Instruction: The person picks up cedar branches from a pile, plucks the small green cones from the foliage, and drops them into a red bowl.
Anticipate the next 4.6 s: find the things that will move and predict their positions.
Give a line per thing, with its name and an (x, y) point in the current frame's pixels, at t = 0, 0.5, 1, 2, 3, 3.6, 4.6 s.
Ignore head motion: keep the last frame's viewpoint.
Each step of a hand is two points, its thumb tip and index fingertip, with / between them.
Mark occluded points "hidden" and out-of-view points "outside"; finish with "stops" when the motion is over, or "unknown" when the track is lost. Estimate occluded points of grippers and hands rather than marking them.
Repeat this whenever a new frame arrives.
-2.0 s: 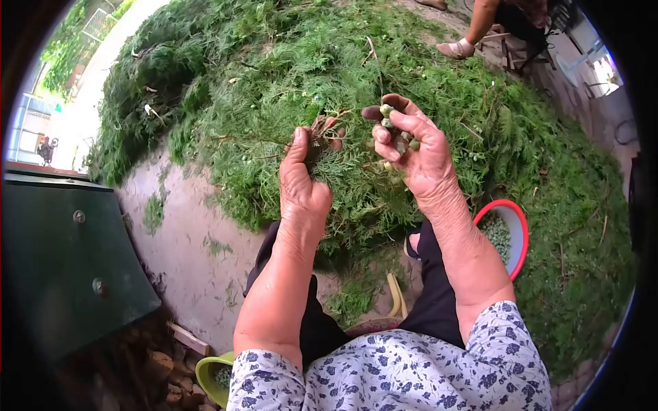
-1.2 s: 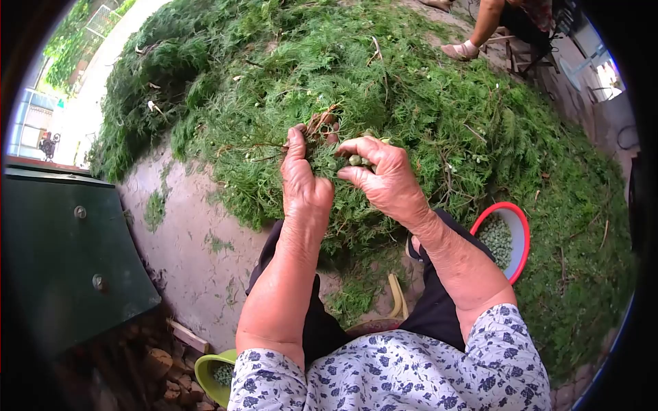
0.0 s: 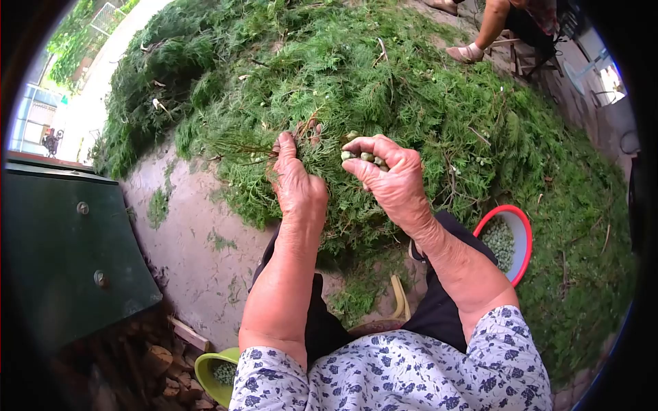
cedar sprig with thin orange stem: (298, 146) (303, 154) (313, 161) (322, 162) (331, 158) (353, 186) (333, 309)
handful of small green cones: (365, 158) (413, 148) (399, 131) (395, 142) (422, 169) (506, 228) (427, 317)
left hand: (282, 134)/(293, 129) (275, 127)/(290, 122) (283, 128)/(295, 126) (296, 128)/(309, 128) (305, 136)/(318, 130) (315, 169)/(332, 158) (310, 307)/(334, 286)
right hand: (348, 164)/(349, 150) (399, 125)/(393, 119) (378, 137)/(376, 127) (383, 146)/(382, 131) (405, 178)/(413, 155) (509, 203)/(501, 192) (403, 323)/(416, 303)

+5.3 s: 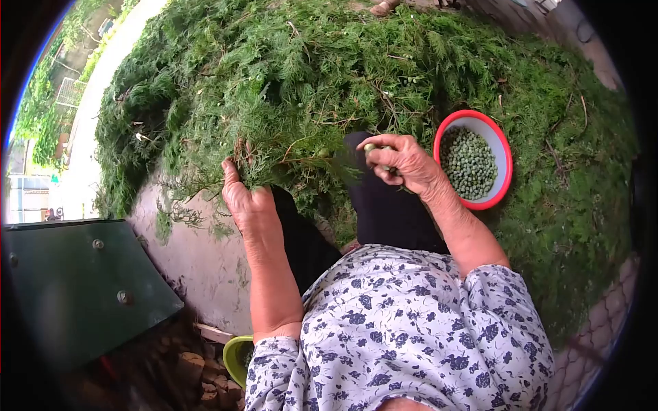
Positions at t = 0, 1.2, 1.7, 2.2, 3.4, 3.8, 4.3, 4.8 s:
cedar sprig with thin orange stem: (262, 159) (285, 153) (278, 160) (282, 159) (228, 273) (296, 287) hidden hidden
left hand: (223, 158)/(238, 145) (250, 152)/(266, 139) (253, 159)/(260, 151) (294, 151)/(296, 143) (219, 280)/(217, 275) (282, 285)/(284, 286) (88, 206)/(91, 201) (205, 162)/(206, 155)
right hand: (372, 154)/(362, 148) (387, 152)/(381, 151) (349, 158)/(349, 154) (391, 137)/(392, 143) (480, 136)/(479, 135) (354, 149)/(352, 141) (351, 154)/(348, 146) (338, 141)/(334, 134)

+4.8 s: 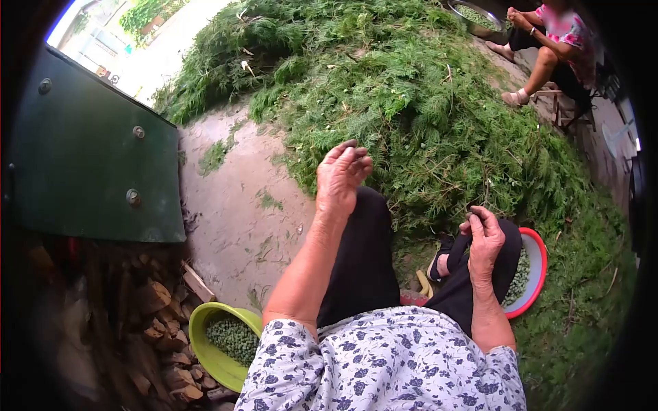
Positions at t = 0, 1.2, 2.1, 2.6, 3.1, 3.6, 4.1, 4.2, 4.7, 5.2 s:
small dark green cedar sprig: hidden hidden hidden (417, 142) (431, 162) (436, 204) (437, 236) (439, 238) (451, 223) (451, 216)
left hand: (350, 149)/(352, 142) (422, 152)/(422, 144) (410, 149)/(408, 146) (420, 149)/(414, 148) (429, 169)/(428, 168) (432, 195)/(434, 201) (438, 211)/(429, 222) (442, 212)/(437, 223) (437, 215)/(435, 213) (445, 216)/(445, 215)
right hand: (474, 216)/(473, 208) (485, 228)/(483, 222) (475, 225)/(471, 220) (473, 223)/(468, 218) (459, 214)/(456, 209) (449, 208)/(449, 186) (444, 223)/(446, 212) (446, 225)/(446, 217) (471, 207)/(469, 206) (459, 210)/(460, 205)

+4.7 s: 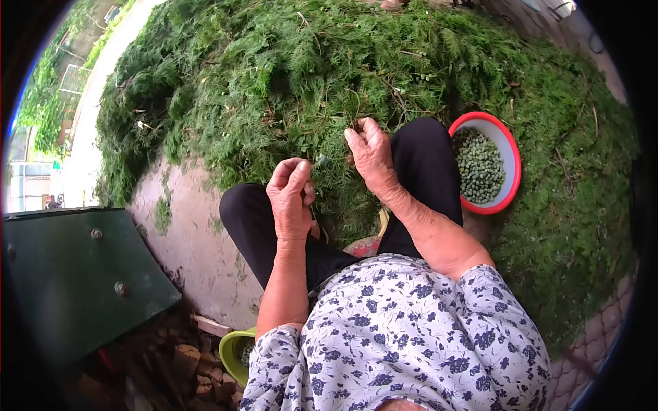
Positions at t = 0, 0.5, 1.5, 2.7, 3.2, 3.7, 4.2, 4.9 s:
small dark green cedar sprig: (337, 159) (324, 154) (336, 152) (335, 152) (334, 144) (330, 142) (306, 161) (326, 143)
handful of small green cones: hidden hidden (296, 181) (313, 165) (289, 165) hidden hidden hidden
left hand: (304, 164)/(303, 162) (313, 159)/(314, 158) (294, 155)/(300, 153) (304, 148)/(317, 147) (278, 156)/(290, 146) (340, 170)/(329, 180) (297, 154)/(296, 155) (292, 157)/(308, 162)
right hand: (348, 131)/(349, 131) (330, 143)/(334, 136) (355, 117)/(330, 130) (345, 126)/(344, 127) (351, 119)/(349, 120) (343, 114)/(343, 115) (328, 175)/(330, 144) (338, 158)/(334, 158)

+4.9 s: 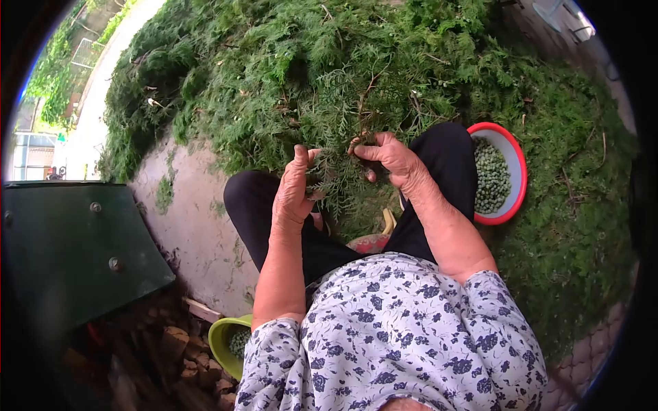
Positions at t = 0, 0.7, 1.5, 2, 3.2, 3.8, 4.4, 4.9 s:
handful of small green cones: hidden (276, 170) (273, 174) hidden (471, 138) hidden hidden hidden
left hand: (310, 144)/(325, 151) (265, 150)/(278, 147) (257, 153)/(272, 152) (354, 128)/(356, 121) (460, 166)/(466, 161) (276, 159)/(276, 152) (298, 100)/(299, 94) (331, 109)/(330, 102)
right hand: (355, 150)/(351, 150) (377, 156)/(371, 142) (222, 90)/(229, 67) (371, 115)/(347, 129) (499, 124)/(471, 112) (531, 181)/(521, 175) (458, 52)/(454, 51) (355, 43)/(355, 44)

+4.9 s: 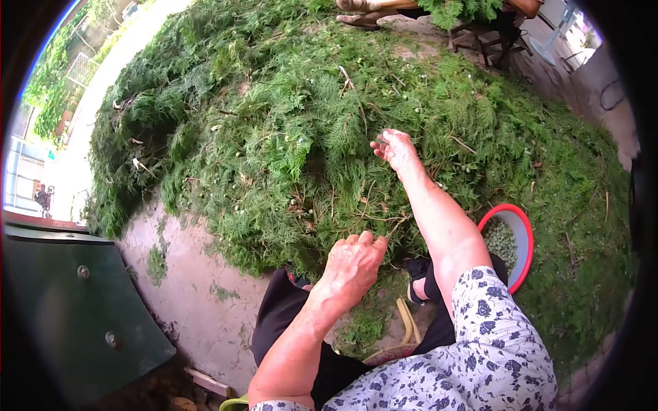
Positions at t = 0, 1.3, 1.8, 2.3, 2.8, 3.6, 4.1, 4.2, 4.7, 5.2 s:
forked cedar branch with thick brown stem: (347, 125) (322, 199) (343, 196) (340, 208) (327, 200) (337, 171) (328, 169) (323, 168) (317, 171) (313, 174)
few small green cones: hidden hidden (363, 188) hidden hidden hidden hidden hidden hidden (408, 190)
left hand: (376, 257)/(376, 248) (285, 233)/(278, 192) (361, 237)/(342, 188) (338, 205)/(345, 210) (250, 189)/(269, 190) (301, 194)/(295, 192) (333, 206)/(327, 201) (329, 206)/(321, 199) (331, 205)/(323, 197) (294, 198)/(292, 196)
right hand: (385, 130)/(383, 130) (306, 251)/(304, 242) (359, 196)/(365, 183) (344, 215)/(341, 207) (426, 159)/(416, 168) (381, 214)/(375, 203) (379, 210)/(373, 201) (377, 195)/(380, 177) (340, 212)/(343, 193) (397, 162)/(392, 164)

